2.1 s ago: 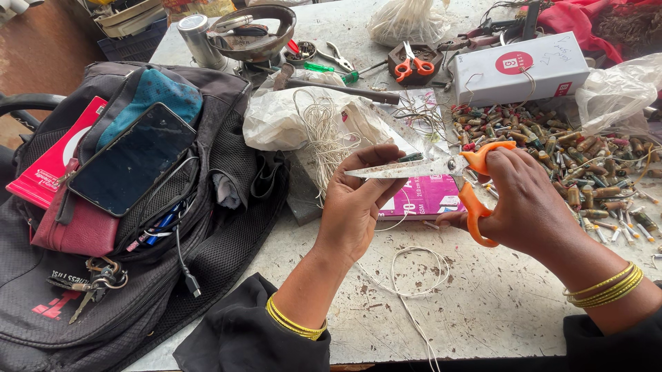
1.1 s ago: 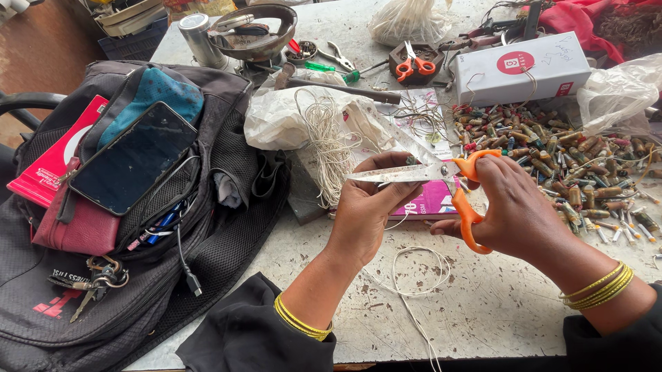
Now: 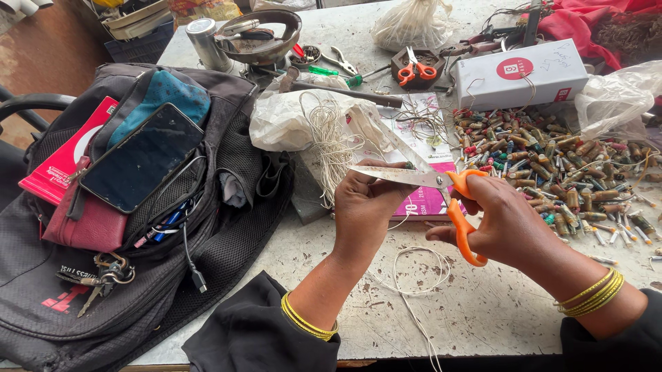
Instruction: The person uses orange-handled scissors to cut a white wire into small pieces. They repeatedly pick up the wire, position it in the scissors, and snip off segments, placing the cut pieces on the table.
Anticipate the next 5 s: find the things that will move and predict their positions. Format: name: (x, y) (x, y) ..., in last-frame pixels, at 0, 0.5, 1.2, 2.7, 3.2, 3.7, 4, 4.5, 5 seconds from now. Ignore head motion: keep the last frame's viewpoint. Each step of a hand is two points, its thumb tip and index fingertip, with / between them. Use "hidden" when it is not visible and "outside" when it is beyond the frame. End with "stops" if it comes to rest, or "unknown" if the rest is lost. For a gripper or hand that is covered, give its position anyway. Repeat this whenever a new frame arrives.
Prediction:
left hand: (410, 186)/(403, 170) (411, 181)/(401, 159) (418, 187)/(408, 175) (409, 185)/(402, 167) (419, 192)/(412, 174) (418, 191)/(410, 172) (420, 186)/(412, 173) (412, 184)/(407, 170) (403, 179)/(403, 156)
right hand: (433, 241)/(465, 208) (433, 236)/(463, 185) (436, 246)/(466, 188) (435, 237)/(465, 205) (448, 221)/(473, 147) (443, 246)/(454, 155) (439, 246)/(447, 160) (449, 227)/(446, 173) (436, 242)/(444, 165)

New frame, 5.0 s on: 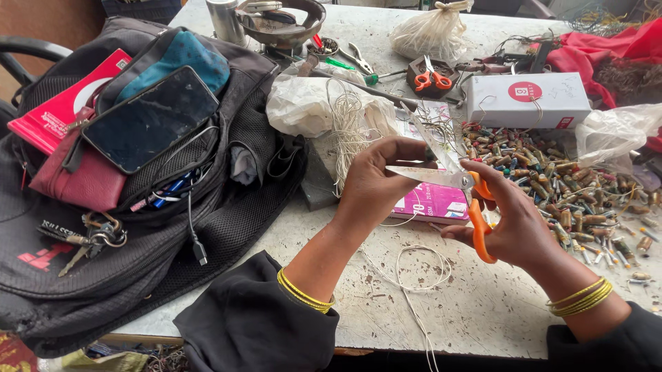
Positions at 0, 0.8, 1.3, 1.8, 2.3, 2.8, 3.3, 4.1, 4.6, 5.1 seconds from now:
large orange-handled scissors: (464, 181) (460, 184) (445, 182) (443, 184) (449, 195) (446, 193) (449, 202) (445, 198) (454, 208) (461, 193)
small green capacitor: (428, 156) (433, 168) hidden hidden hidden hidden (423, 168) (426, 171) stops
left hand: (425, 173)/(428, 150) (428, 184)/(431, 165) (421, 186)/(421, 172) (420, 179)/(422, 168) (428, 180)/(427, 170) (425, 182)/(425, 173) (428, 178)/(428, 174) (430, 185)/(429, 187) (432, 186)/(425, 188) (439, 190)/(441, 210)
right hand: (445, 238)/(463, 165) (438, 228)/(464, 159) (435, 226)/(455, 160) (434, 236)/(453, 182) (441, 244)/(448, 195) (446, 244)/(452, 192) (463, 252)/(439, 214) (441, 246)/(445, 194) (479, 249)/(439, 224) (450, 260)/(459, 173)

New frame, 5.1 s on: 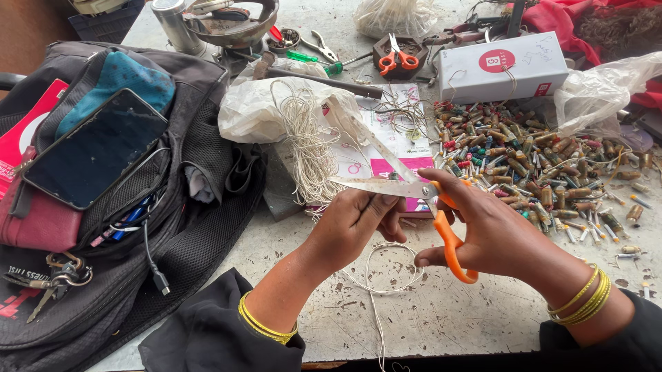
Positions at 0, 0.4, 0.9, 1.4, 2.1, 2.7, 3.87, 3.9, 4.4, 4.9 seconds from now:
large orange-handled scissors: (426, 191) (417, 191) (424, 178) (426, 162) (410, 162) (410, 162) (410, 162) (410, 162) (410, 162) (415, 164)
small green capacitor: (382, 176) (382, 175) (381, 175) (376, 177) (398, 208) (408, 205) (404, 222) (406, 220) (380, 205) (370, 188)
left hand: (390, 195)/(401, 214) (385, 187)/(391, 200) (375, 184)/(398, 181) (377, 189)/(380, 176) (395, 215)/(387, 203) (400, 207)/(405, 196) (385, 217)/(398, 211) (386, 219)/(400, 210) (374, 212)/(385, 201) (364, 204)/(368, 179)
right hand: (414, 268)/(420, 170) (415, 258)/(422, 182) (422, 246)/(421, 182) (434, 221)/(443, 161) (413, 228)/(405, 203) (417, 213)/(407, 205) (419, 232)/(409, 228) (421, 232)/(411, 230) (425, 200)/(427, 183) (439, 211)/(454, 174)

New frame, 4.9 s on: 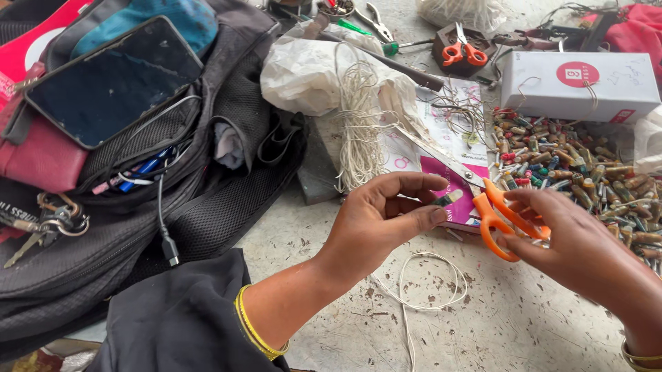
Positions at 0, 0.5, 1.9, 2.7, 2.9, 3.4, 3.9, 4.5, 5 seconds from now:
large orange-handled scissors: (470, 177) (482, 186) (473, 201) (466, 211) (460, 211) (470, 203) (480, 181) (457, 184) (457, 184)
small green capacitor: (447, 199) (424, 174) (443, 182) (447, 178) (441, 174) (403, 153) (402, 165) (450, 218) (458, 249)
left hand: (438, 217)/(443, 187) (414, 191)/(416, 171) (419, 199)/(426, 176) (424, 200)/(424, 188) (422, 201)/(419, 184) (391, 167)/(395, 151) (385, 165)/(413, 148) (428, 210)/(437, 207) (447, 255)/(462, 227)
right hand: (497, 235)/(516, 196) (511, 235)/(526, 221) (470, 282)/(503, 206) (460, 276)/(475, 234) (461, 270)/(464, 236) (461, 288)/(490, 215) (465, 258)/(495, 218) (480, 240)/(487, 212) (463, 269)/(459, 252)

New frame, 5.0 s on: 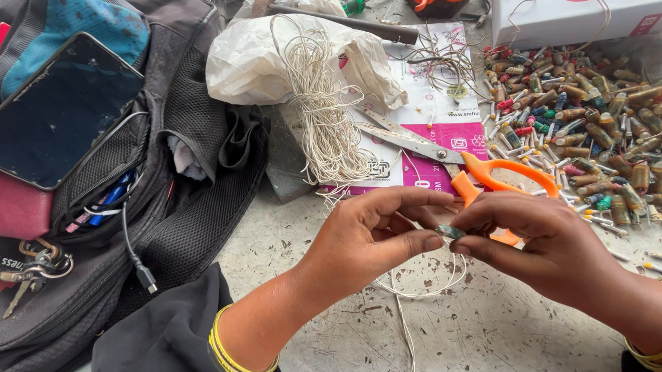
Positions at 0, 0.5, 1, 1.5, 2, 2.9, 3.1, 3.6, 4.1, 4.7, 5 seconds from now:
small green capacitor: (450, 231) (450, 246) (455, 248) (454, 246) (450, 248) (450, 251) (449, 251) (448, 249) (449, 246) (446, 240) (444, 241)
left hand: (432, 245)/(447, 208) (440, 256)/(446, 235) (441, 256)/(448, 238) (441, 255)/(447, 238) (444, 259)/(438, 244) (445, 259)/(438, 248) (444, 261)/(438, 248) (445, 259)/(439, 245) (445, 263)/(457, 233) (434, 246)/(447, 221) (432, 251)/(435, 230)
right hand: (463, 251)/(457, 231) (459, 261)/(444, 236) (454, 263)/(441, 243) (453, 267)/(446, 264) (454, 270)/(444, 278) (457, 274)/(446, 282) (456, 272)/(447, 283) (454, 270)/(449, 280) (462, 263)/(427, 237) (468, 248)/(451, 269) (472, 243)/(456, 267)

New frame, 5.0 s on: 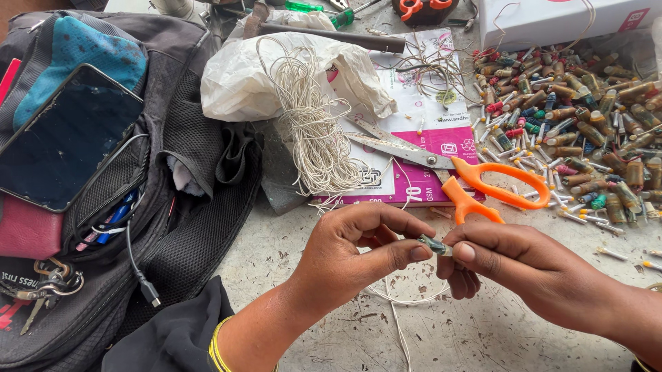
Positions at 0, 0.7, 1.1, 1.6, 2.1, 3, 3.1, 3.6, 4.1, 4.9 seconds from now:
small green capacitor: (435, 246) (428, 237) (413, 219) (419, 227) (385, 210) hidden hidden hidden (403, 275) (405, 277)
dark metal hammer: (322, 35) (322, 35) (322, 35) (322, 35) (322, 35) (322, 35) (322, 35) (312, 24) (369, 90) (580, 332)
loose white wire strand: (391, 300) (391, 300) (391, 300) (391, 300) (391, 300) (391, 300) (391, 304) (355, 284) (353, 323) (340, 280)
left hand: (422, 257)/(425, 236) (413, 239)/(412, 228) (404, 228)/(405, 208) (409, 239)/(416, 219) (379, 211)/(395, 200) (375, 258)/(395, 241) (387, 322)/(413, 316) (341, 230)/(347, 225) (398, 282)/(406, 273) (380, 233)/(383, 222)
right hand: (465, 247)/(451, 271) (459, 259)/(446, 250) (476, 226)/(464, 208) (454, 239)/(440, 218) (449, 240)/(437, 207) (423, 91)/(416, 67) (399, 68)/(387, 51) (377, 34)/(369, 22) outside outside/(618, 303)

